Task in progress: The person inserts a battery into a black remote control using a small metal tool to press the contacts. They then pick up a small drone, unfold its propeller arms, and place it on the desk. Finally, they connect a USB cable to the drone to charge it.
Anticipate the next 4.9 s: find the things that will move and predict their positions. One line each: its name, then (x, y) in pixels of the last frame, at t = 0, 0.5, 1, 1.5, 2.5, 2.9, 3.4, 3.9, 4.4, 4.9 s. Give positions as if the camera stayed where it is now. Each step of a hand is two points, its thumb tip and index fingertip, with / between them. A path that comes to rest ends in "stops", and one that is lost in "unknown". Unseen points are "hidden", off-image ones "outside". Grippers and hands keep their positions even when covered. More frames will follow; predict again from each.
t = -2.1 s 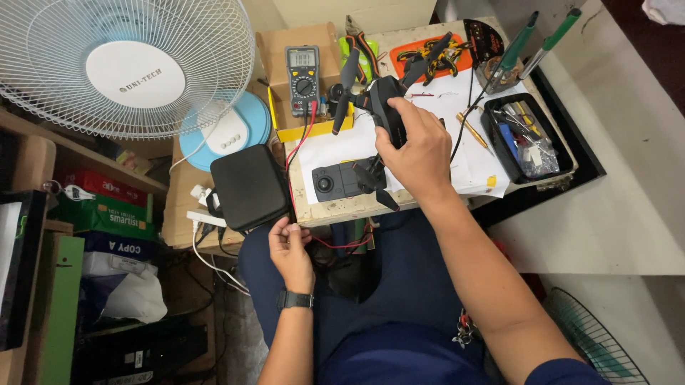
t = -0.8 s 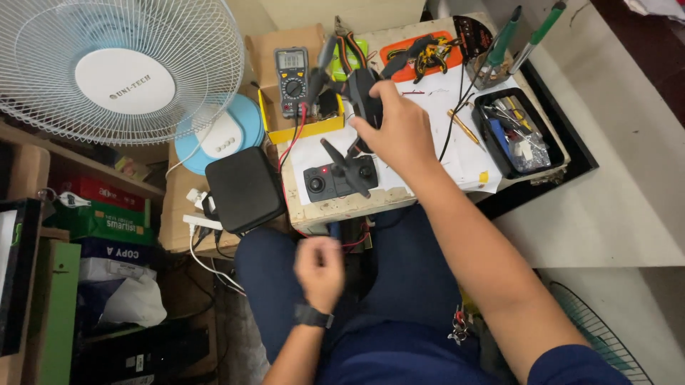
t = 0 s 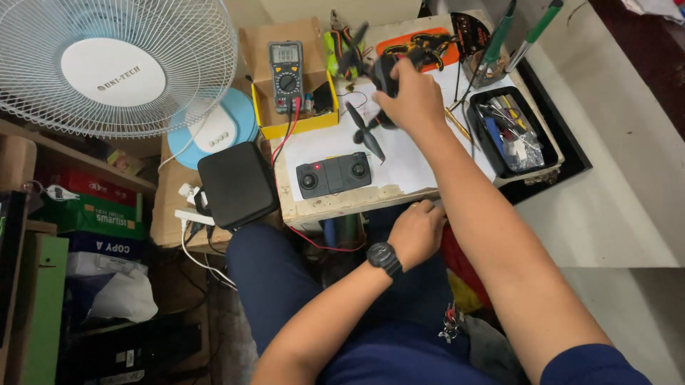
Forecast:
black quadcopter drone: (387, 81) (398, 101) (398, 105) (401, 120) stops
black power cord with plug: hidden hidden hidden hidden hidden hidden (226, 250) (213, 255) (244, 216) (291, 240)
left hand: (440, 217)/(441, 220) (429, 236)/(430, 213) (377, 265)/(382, 247) (213, 248)/(212, 246) (215, 229)/(207, 222) (214, 231)/(204, 223) (210, 236)/(200, 232) (212, 262)/(201, 255) (221, 225)/(217, 214) (253, 221)/(227, 210)
right hand: (373, 93)/(395, 82) (387, 112)/(401, 99) (383, 109)/(394, 100) (262, 227)/(262, 221) (209, 222)/(198, 220) (211, 221)/(200, 220) (212, 223)/(201, 221) (212, 221)/(201, 220) (258, 233)/(243, 228) (330, 278)/(331, 276)

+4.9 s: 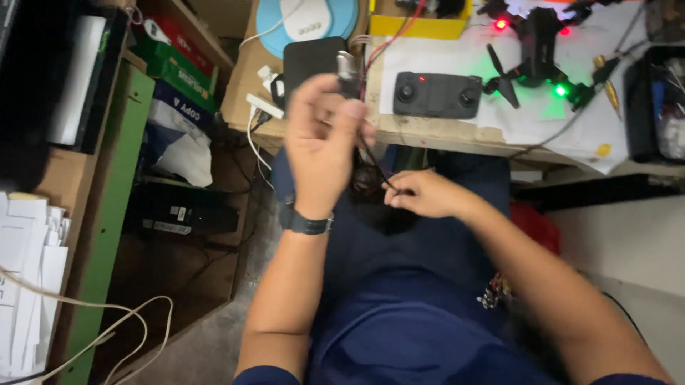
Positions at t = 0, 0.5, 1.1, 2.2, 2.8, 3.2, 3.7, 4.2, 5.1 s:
red and black multimeter test leads: (370, 64) (370, 64) (370, 64) (374, 153) (351, 145) (318, 141) (249, 64) (279, 72) (271, 76)
black power cord with plug: (366, 150) (446, 179) (527, 147) stops
left hand: (355, 104)/(332, 82) (389, 144)/(396, 145) (576, 253)/(615, 228) (376, 151)/(381, 151) (408, 177)/(410, 204) (271, 109)/(288, 119) (257, 69)/(235, 60) (389, 50)/(386, 48) (426, 41)/(423, 18)
right hand: (389, 203)/(389, 201) (502, 189)/(479, 199) (624, 234)/(624, 232) (400, 177)/(390, 173) (379, 127)/(360, 115) (383, 191)/(376, 193) (432, 152)/(420, 133) (543, 37)/(547, 24) (537, 54)/(556, 44)

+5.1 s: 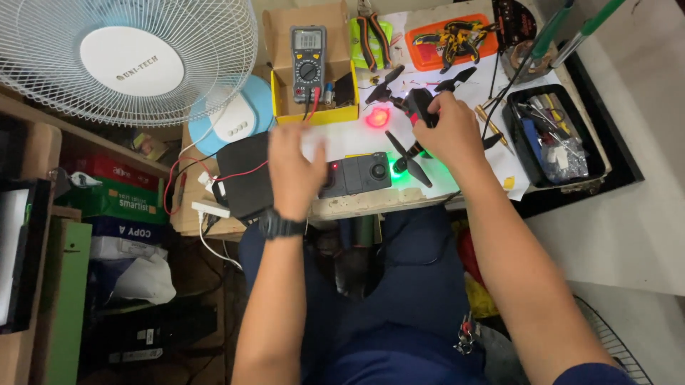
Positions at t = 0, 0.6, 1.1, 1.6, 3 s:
black quadcopter drone: (422, 111) (415, 131) (419, 139) stops
black remote control: (352, 175) (328, 176) stops
black power cord with plug: (447, 201) (447, 201) (478, 200) (667, 94) (608, 72)
left hand: (321, 141)/(311, 127) (328, 203)/(322, 155) (337, 204)/(327, 153) (337, 204)/(327, 156) (288, 137)/(270, 115)
right hand: (420, 124)/(432, 113) (407, 147)/(421, 132) (499, 158)/(485, 151) (623, 146)/(615, 137) (343, 101)/(344, 107)

